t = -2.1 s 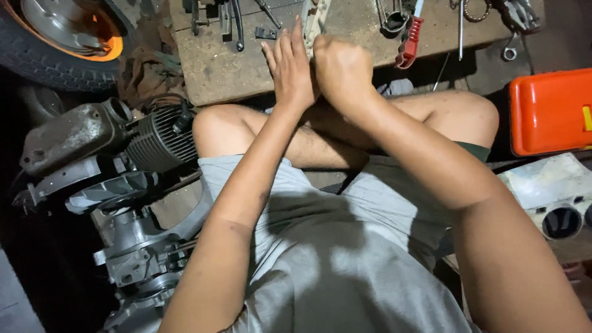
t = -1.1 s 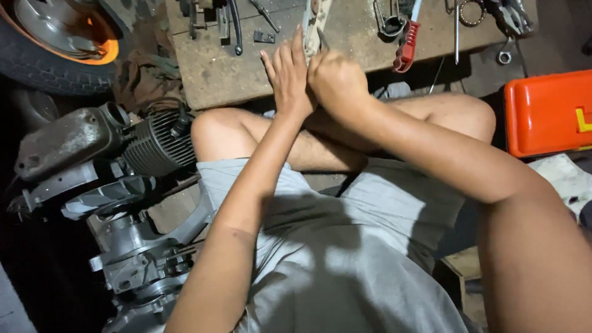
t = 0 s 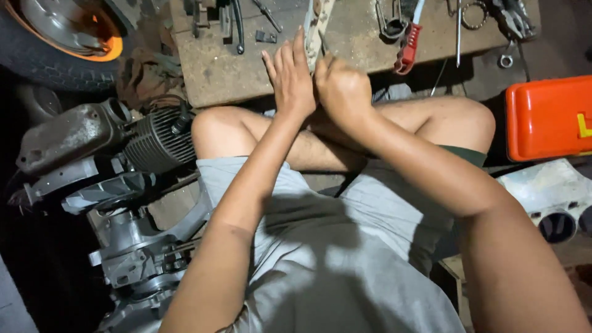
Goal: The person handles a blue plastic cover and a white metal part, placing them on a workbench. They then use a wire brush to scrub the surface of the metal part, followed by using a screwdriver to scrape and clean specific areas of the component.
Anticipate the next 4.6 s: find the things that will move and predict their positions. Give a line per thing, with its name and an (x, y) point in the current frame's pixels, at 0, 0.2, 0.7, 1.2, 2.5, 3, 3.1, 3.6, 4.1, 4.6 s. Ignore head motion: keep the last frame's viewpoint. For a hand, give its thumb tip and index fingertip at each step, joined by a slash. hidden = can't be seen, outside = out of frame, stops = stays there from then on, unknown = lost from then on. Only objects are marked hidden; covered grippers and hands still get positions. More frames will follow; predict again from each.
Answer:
black-handled screwdriver: (326, 50) (321, 56) (322, 48) (321, 45) (335, 25) (354, 12) (353, 7) outside (336, 33) (335, 28)
left hand: (321, 64)/(297, 30) (324, 64)/(295, 28) (319, 61)/(293, 31) (319, 62)/(294, 30) (315, 75)/(296, 32) stops
right hand: (331, 71)/(334, 54) (329, 73)/(332, 58) (327, 70)/(329, 52) (328, 70)/(331, 54) (349, 41)/(349, 32) (376, 22)/(362, 7) (373, 9)/outside outside (356, 46)/(352, 30) (344, 40)/(345, 27)

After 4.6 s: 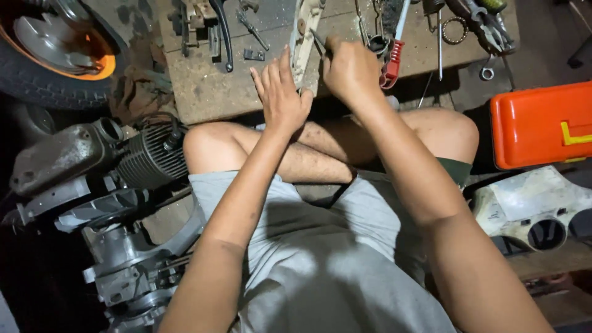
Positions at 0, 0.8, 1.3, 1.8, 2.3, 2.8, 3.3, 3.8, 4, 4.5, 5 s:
black-handled screwdriver: (323, 48) (321, 42) (321, 43) (315, 47) (315, 43) (316, 45) (310, 47) (331, 51) stops
red-handled wire brush: (399, 38) (399, 38) (399, 38) (399, 38) (399, 38) (399, 38) (399, 38) (399, 38) (399, 38) (405, 40) (342, 29)
left hand: (304, 92)/(283, 51) (303, 88)/(282, 48) (304, 90)/(281, 49) (300, 89)/(280, 48) (302, 89)/(282, 49) (302, 91)/(281, 50) (302, 85)/(279, 48) (303, 87)/(280, 45) (305, 87)/(281, 45) (302, 84)/(275, 42) (300, 83)/(274, 43)
right hand: (332, 59)/(332, 46) (336, 55)/(330, 39) (338, 55)/(328, 38) (334, 58)/(325, 41) (330, 57)/(326, 45) (332, 58)/(325, 40) (326, 63)/(319, 47) (364, 52)/(371, 19) (397, 47)/(429, 22) (403, 59)/(406, 48) (367, 58)/(359, 30)

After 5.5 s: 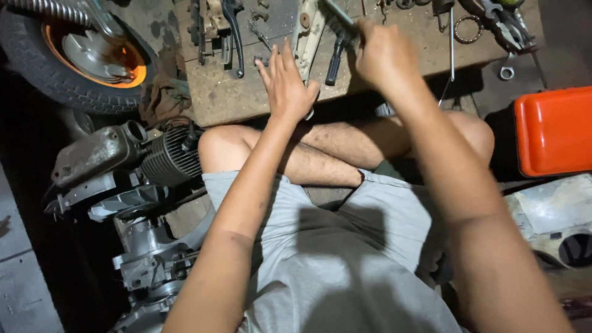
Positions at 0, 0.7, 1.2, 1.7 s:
red-handled wire brush: (348, 22) (356, 15) (349, 9) (353, 9)
right hand: (376, 40)/(362, 22) (383, 32)/(367, 21) (372, 32)/(360, 15) (379, 27)/(369, 11)

